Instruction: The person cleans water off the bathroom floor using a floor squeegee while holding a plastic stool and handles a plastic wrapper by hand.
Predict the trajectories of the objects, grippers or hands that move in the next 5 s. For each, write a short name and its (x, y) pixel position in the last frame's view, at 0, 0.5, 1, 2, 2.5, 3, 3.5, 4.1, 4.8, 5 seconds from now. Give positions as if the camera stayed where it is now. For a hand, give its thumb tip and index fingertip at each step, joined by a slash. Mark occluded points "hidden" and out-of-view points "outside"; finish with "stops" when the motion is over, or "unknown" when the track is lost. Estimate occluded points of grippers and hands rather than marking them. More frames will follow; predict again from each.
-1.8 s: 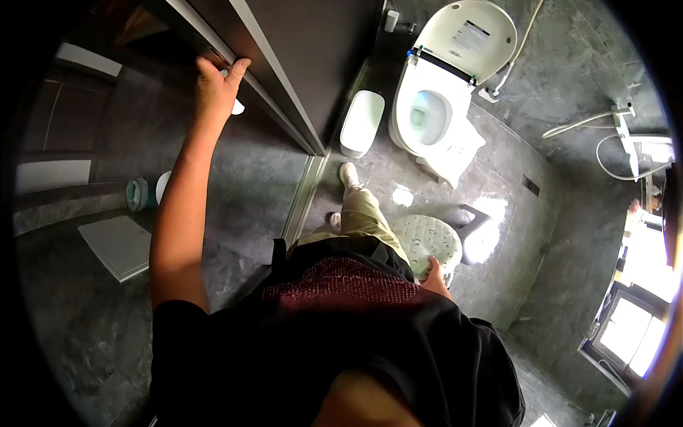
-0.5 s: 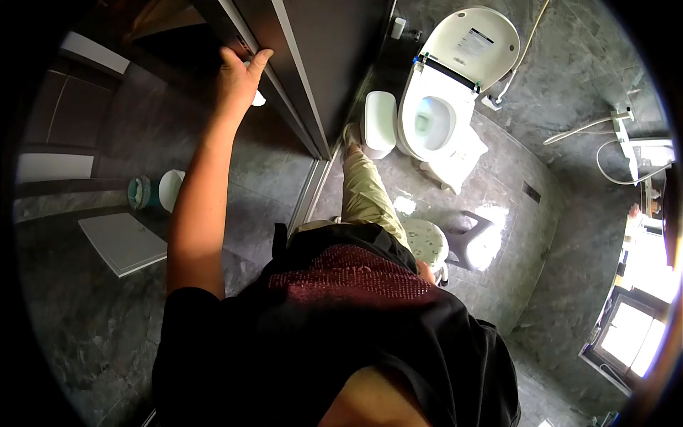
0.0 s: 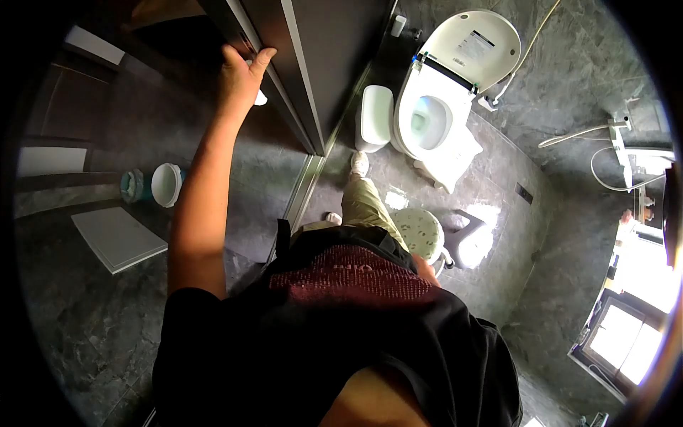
round patterned rolling stool: (417, 235) (420, 239) (444, 248) (420, 277) (411, 269) (407, 271) (410, 279) (422, 270) (446, 254) (445, 243)
crumpled white wipe: (259, 97) (260, 99) (263, 98) (252, 99) (237, 108) (220, 117) (198, 115) (230, 116) (278, 94) (285, 92)
left hand: (274, 52)/(245, 51) (273, 51)/(245, 49) (266, 52)/(246, 55) (267, 61)/(247, 58) (251, 72)/(237, 71) (238, 76)/(212, 72) (209, 75)/(194, 70) (221, 79)/(216, 74) (250, 70)/(235, 67) (262, 60)/(234, 57)
right hand: (415, 256)/(418, 260) (417, 261)/(420, 264) (446, 271)/(451, 270) (426, 280)/(426, 277) (417, 265)/(416, 262) (416, 271)/(415, 261) (410, 285)/(407, 277) (422, 283)/(423, 274) (444, 267)/(446, 258) (450, 255)/(453, 244)

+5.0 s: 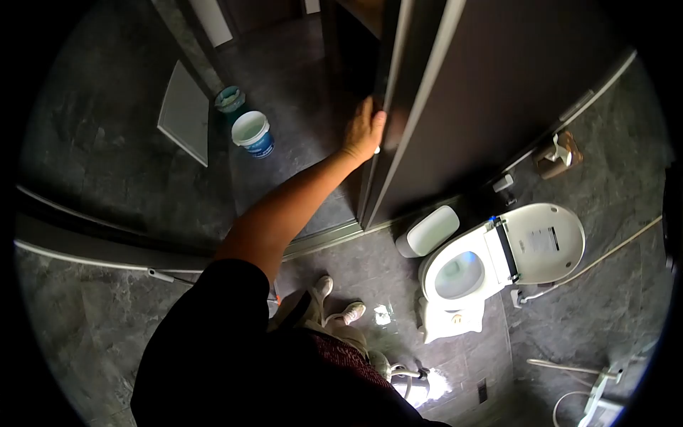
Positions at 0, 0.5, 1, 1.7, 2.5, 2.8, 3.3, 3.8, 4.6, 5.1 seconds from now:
round patterned rolling stool: (382, 366) (367, 329) (288, 251) (250, 211) (252, 201) stops
crumpled white wipe: (377, 149) hidden hidden hidden hidden hidden hidden (202, 152) (249, 49) (278, 8)
left hand: (383, 114)/(370, 95) (268, 245)/(265, 254) (209, 270)/(211, 271) (222, 306)/(224, 310) (222, 269)/(224, 273) (227, 276)/(224, 271) (231, 187)/(227, 191) (207, 136)/(204, 140) (264, 64)/(261, 68) (281, 8)/(279, 8)
right hand: (377, 378)/(388, 374) (369, 359)/(385, 349) (291, 265)/(304, 258) (256, 215)/(263, 212) (304, 215)/(305, 216) (349, 208)/(353, 209) (318, 165)/(322, 169) (348, 117)/(349, 119) outside outside

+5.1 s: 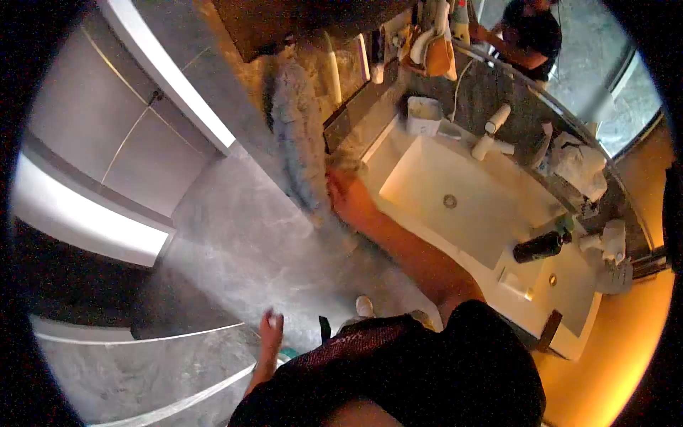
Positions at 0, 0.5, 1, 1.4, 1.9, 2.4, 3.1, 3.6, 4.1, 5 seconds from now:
crumpled white wipe: (273, 317) hidden hidden hidden hidden hidden (320, 265) (445, 316) (499, 368) (494, 390)
left hand: (282, 318)/(272, 311) (290, 227)/(275, 210) (293, 223)/(273, 206) (291, 227)/(270, 210) unknown
right hand: (331, 181)/(326, 166) (337, 182)/(335, 164) (331, 168)/(337, 135) (350, 165)/(357, 140) (358, 131)/(363, 110) (375, 128)/(375, 110) (421, 303)/(420, 299) (454, 326)/(456, 316) (507, 380)/(508, 375) (493, 400)/(497, 399)

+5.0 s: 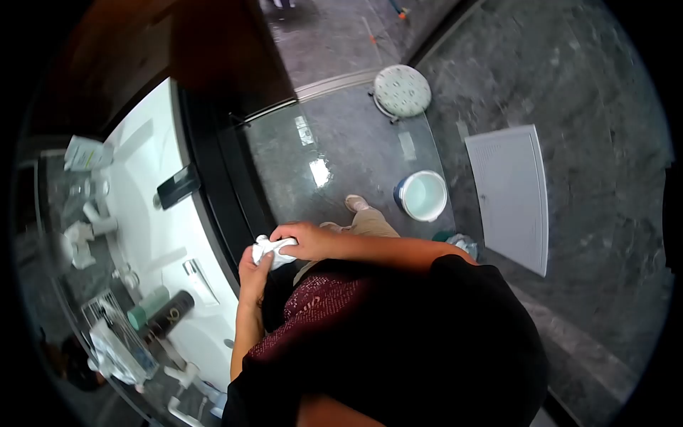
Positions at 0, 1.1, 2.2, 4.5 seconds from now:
crumpled white wipe: (273, 251) (375, 142) (417, 148) (398, 134)
left hand: (270, 254)/(267, 244) (358, 119)/(359, 120) (291, 174)/(292, 176) unknown
right hand: (282, 248)/(275, 240) (393, 152)/(386, 149) (423, 148)/(419, 151) (396, 125)/(397, 133)

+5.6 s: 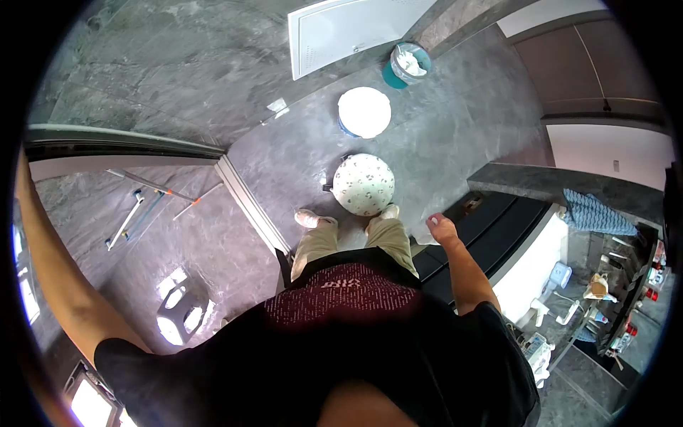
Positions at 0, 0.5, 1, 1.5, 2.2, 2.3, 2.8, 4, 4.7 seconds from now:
crumpled white wipe: hidden (461, 240) (480, 245) (480, 239) (498, 197) (500, 196) (502, 187) (529, 160) (501, 128)
right hand: (427, 221)/(431, 218) (465, 229)/(466, 226) (483, 236)/(483, 233) (484, 229)/(483, 229) (504, 190)/(503, 192) (506, 189)/(504, 191) (506, 178)/(505, 181) (531, 159)/(528, 156) (507, 120)/(503, 117)

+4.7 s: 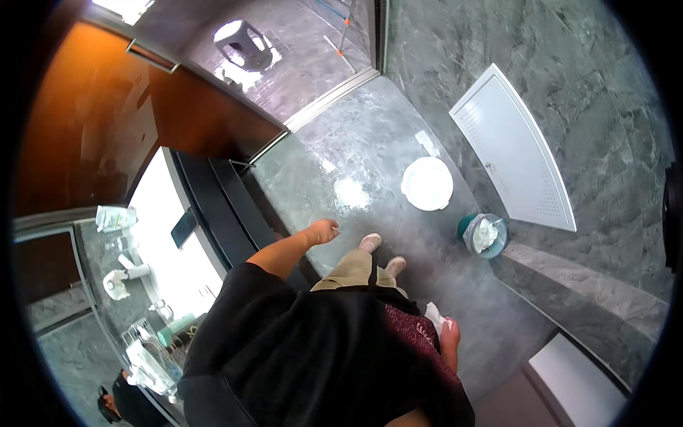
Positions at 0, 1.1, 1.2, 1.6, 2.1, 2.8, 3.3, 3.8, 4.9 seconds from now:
crumpled white wipe: (434, 317) (279, 143) (274, 153) (267, 139) (247, 115) (242, 106) (237, 79) (234, 56) hidden
long-handled floor squeegee: (348, 21) (348, 21) (348, 21) (348, 21) (348, 23) (341, 60) (295, 37) (320, 30) (282, 6)
left hand: (338, 232)/(335, 226) (268, 135)/(266, 134) (263, 146)/(261, 143) (256, 116)/(258, 126) (249, 94)/(248, 101) (243, 92)/(244, 98) (240, 67)/(241, 72) (231, 53)/(232, 58) (230, 33)/(227, 33)
right hand: (446, 323)/(448, 319) (372, 101)/(371, 98) (385, 97)/(386, 94) (360, 9)/(356, 3) outside (359, 26)/(356, 23) (300, 9)/(301, 8) outside outside

